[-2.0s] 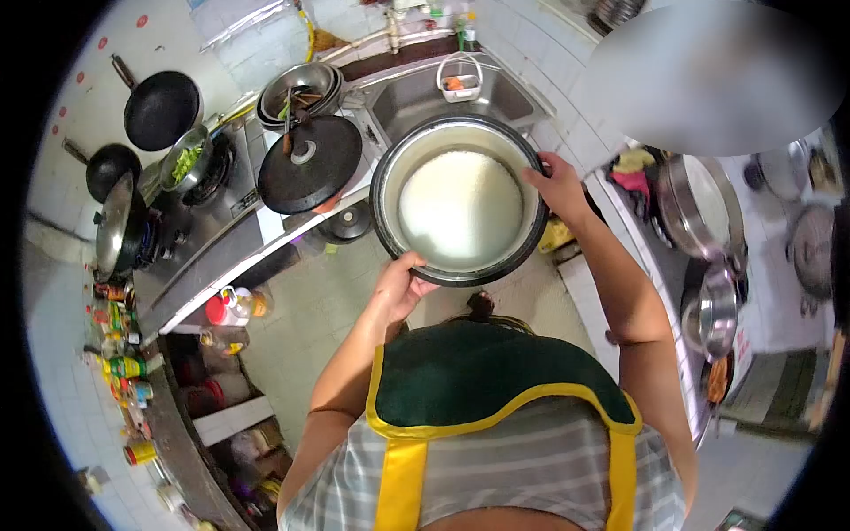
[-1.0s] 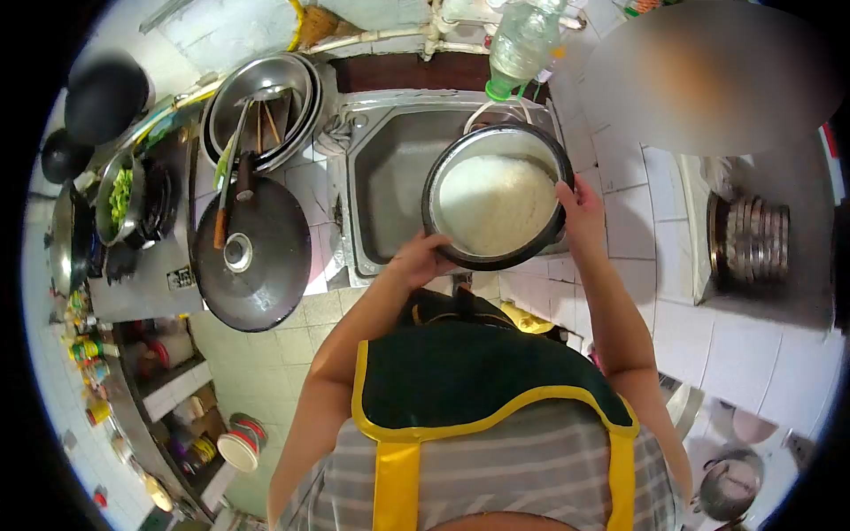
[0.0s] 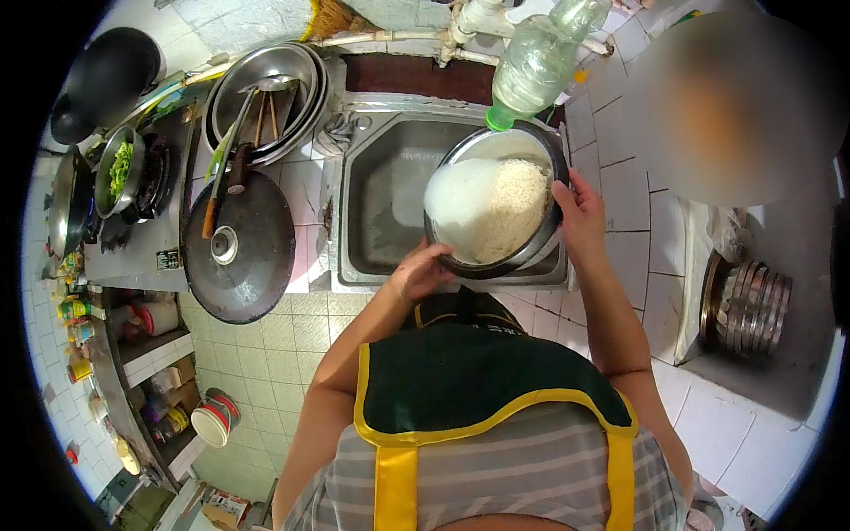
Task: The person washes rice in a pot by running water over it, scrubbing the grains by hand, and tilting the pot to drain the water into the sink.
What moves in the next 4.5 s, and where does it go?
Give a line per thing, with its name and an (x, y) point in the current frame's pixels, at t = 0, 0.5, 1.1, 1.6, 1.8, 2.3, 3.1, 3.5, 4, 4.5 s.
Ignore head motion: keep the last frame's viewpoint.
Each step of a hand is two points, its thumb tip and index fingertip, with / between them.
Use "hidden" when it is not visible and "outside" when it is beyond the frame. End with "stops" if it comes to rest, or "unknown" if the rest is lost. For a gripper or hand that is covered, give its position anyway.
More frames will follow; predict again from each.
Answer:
black-rimmed metal rice pot: (497, 199) (494, 195) (495, 191) (498, 187) (500, 187) (501, 187) (473, 180) (478, 190) (497, 199) (490, 194)
left hand: (449, 248)/(450, 234) (450, 247)/(452, 230) (451, 242)/(461, 232) (456, 238)/(470, 235) (457, 239)/(472, 235) (462, 234)/(478, 234) (433, 232)/(433, 221) (436, 245)/(430, 225) (457, 246)/(453, 230) (445, 240)/(441, 226)
right hand: (556, 184)/(556, 165) (552, 178)/(551, 156) (548, 174)/(551, 148) (546, 171)/(551, 145) (548, 172)/(553, 146) (555, 174)/(560, 147) (535, 15)/(526, 9) (558, 97)/(541, 82) (430, 191)/(433, 172) (442, 162)/(442, 161)

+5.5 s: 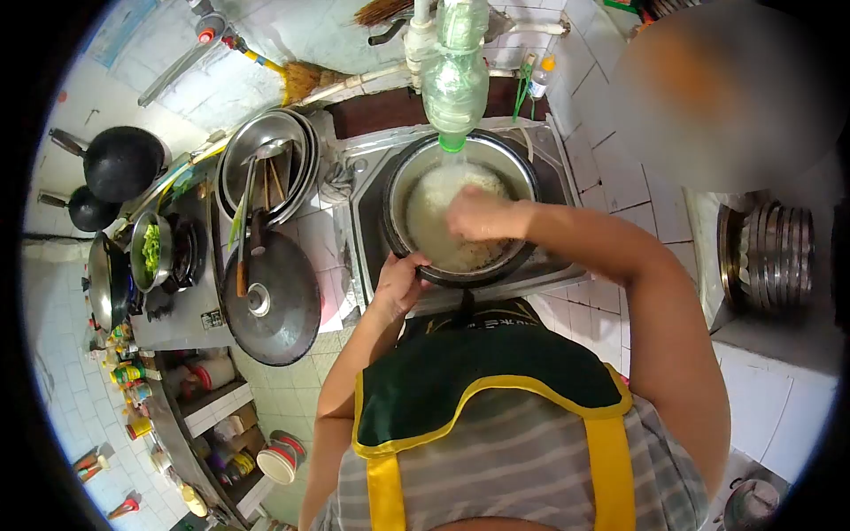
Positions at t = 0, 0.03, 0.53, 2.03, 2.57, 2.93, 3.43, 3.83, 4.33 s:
right hand: (461, 226)/(461, 225) (460, 215)/(462, 215) (451, 238)/(446, 232) (454, 244)/(437, 238) (455, 217)/(449, 214) (425, 240)/(422, 233) (459, 184)/(451, 178) (450, 189)/(442, 186) (439, 261)/(426, 253)

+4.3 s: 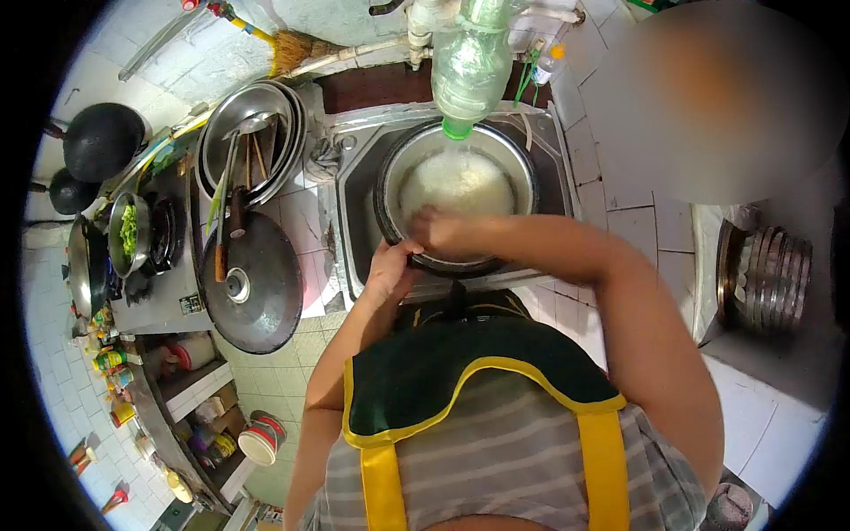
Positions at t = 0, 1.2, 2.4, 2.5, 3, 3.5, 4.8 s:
black-rimmed metal rice pot: (457, 198) (459, 196) (458, 196) (455, 197) (453, 192) (448, 194) (437, 190)
left hand: (419, 247)/(414, 230) (418, 246)/(413, 230) (420, 247)/(412, 228) (418, 245)/(410, 227) (417, 243)/(408, 225) (411, 244)/(406, 226) (404, 244)/(395, 227)
right hand: (430, 251)/(417, 242) (423, 230)/(412, 217) (447, 236)/(432, 233) (453, 205)/(441, 198) (455, 211)/(452, 207) (434, 234)/(423, 222) (434, 209)/(424, 199)

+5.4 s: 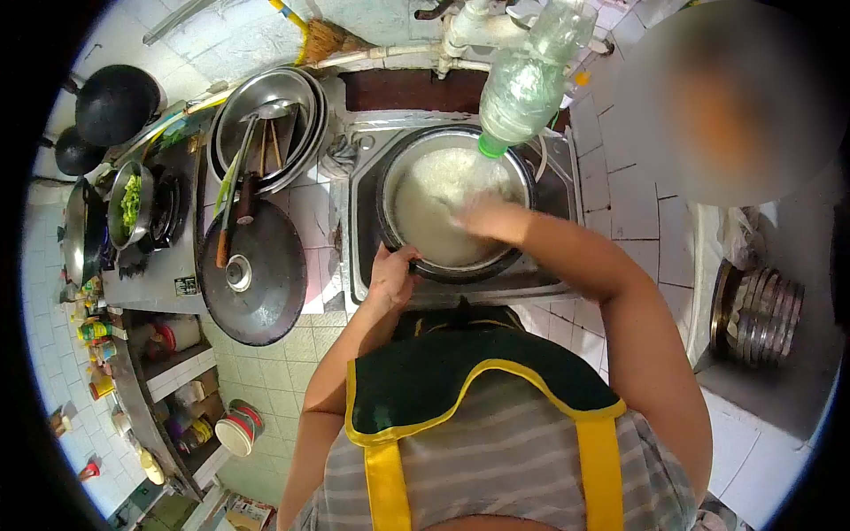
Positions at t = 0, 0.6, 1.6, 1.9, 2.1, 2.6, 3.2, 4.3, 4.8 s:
black-rimmed metal rice pot: (456, 203) (454, 203) (466, 205) (466, 207) (464, 206) (461, 215) (455, 209) (455, 214) (450, 223)
left hand: (420, 247)/(412, 231) (422, 247)/(414, 231) (429, 252)/(423, 235) (430, 254)/(423, 237) (426, 253)/(419, 236) (424, 257)/(417, 240) (419, 257)/(410, 242) (430, 269)/(422, 250) (424, 279)/(415, 258)
right hand: (460, 232)/(449, 216) (448, 224)/(442, 212) (447, 238)/(441, 224) (450, 237)/(436, 228) (463, 246)/(446, 226) (479, 218)/(455, 211) (515, 195)/(522, 181) (519, 178)/(526, 177) (519, 78)/(519, 43)

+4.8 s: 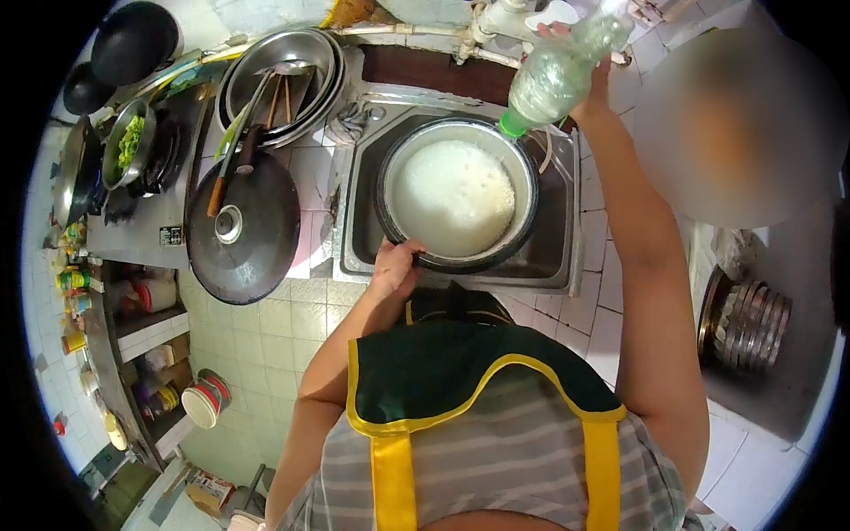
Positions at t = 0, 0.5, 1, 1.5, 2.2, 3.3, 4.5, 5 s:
black-rimmed metal rice pot: (457, 195) (463, 201) (478, 206) (489, 210) (495, 210) (501, 201) (509, 188) (509, 184)
left hand: (424, 247)/(417, 227) (426, 249)/(421, 232) (436, 255)/(430, 241) (444, 257)/(453, 247) (450, 257)/(458, 248) (459, 247)/(465, 243) (468, 235)/(473, 227) (478, 241)/(491, 241)
right hand: (543, 67)/(549, 35) (528, 170)/(533, 156) (539, 173)/(546, 150) (544, 177)/(552, 153) (548, 177)/(559, 153) (553, 172)/(561, 141) (561, 155)/(570, 125) (562, 154)/(572, 124)

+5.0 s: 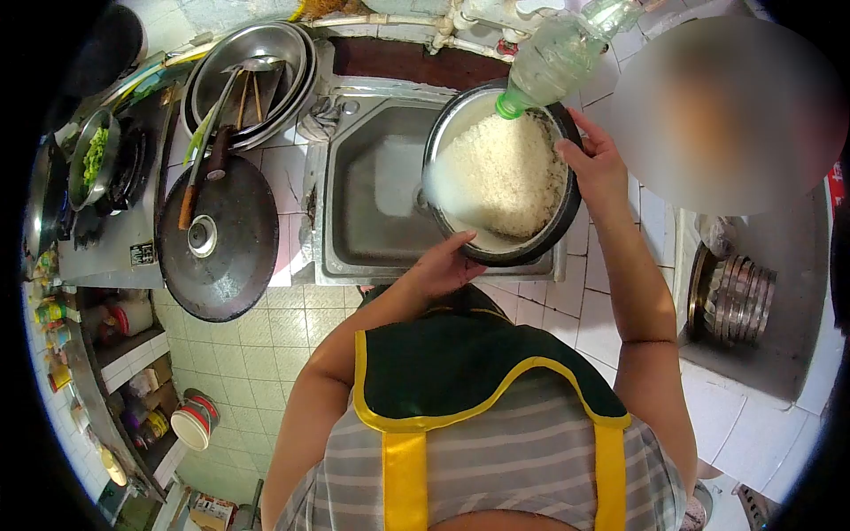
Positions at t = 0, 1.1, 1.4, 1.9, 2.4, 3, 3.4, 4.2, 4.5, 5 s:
black-rimmed metal rice pot: (502, 174) (509, 163) (512, 161) (517, 156) (481, 158) (491, 182) (515, 189) (503, 190) (489, 183) (473, 177)
left hand: (471, 233)/(483, 232) (479, 225)/(489, 224) (480, 221)/(491, 220) (478, 213)/(496, 210) (444, 215)/(446, 215) (444, 231)/(440, 217) (465, 225)/(463, 216) (453, 223)/(451, 207) (437, 221)/(437, 205) (424, 219)/(418, 204)
right hand: (559, 143)/(567, 113) (568, 137)/(577, 106) (571, 135)/(583, 103) (577, 137)/(591, 105) (584, 81)/(573, 70) (565, 57)/(554, 48) (461, 126)/(464, 133) (441, 192)/(440, 187) (491, 171)/(486, 167) (477, 219)/(463, 213)

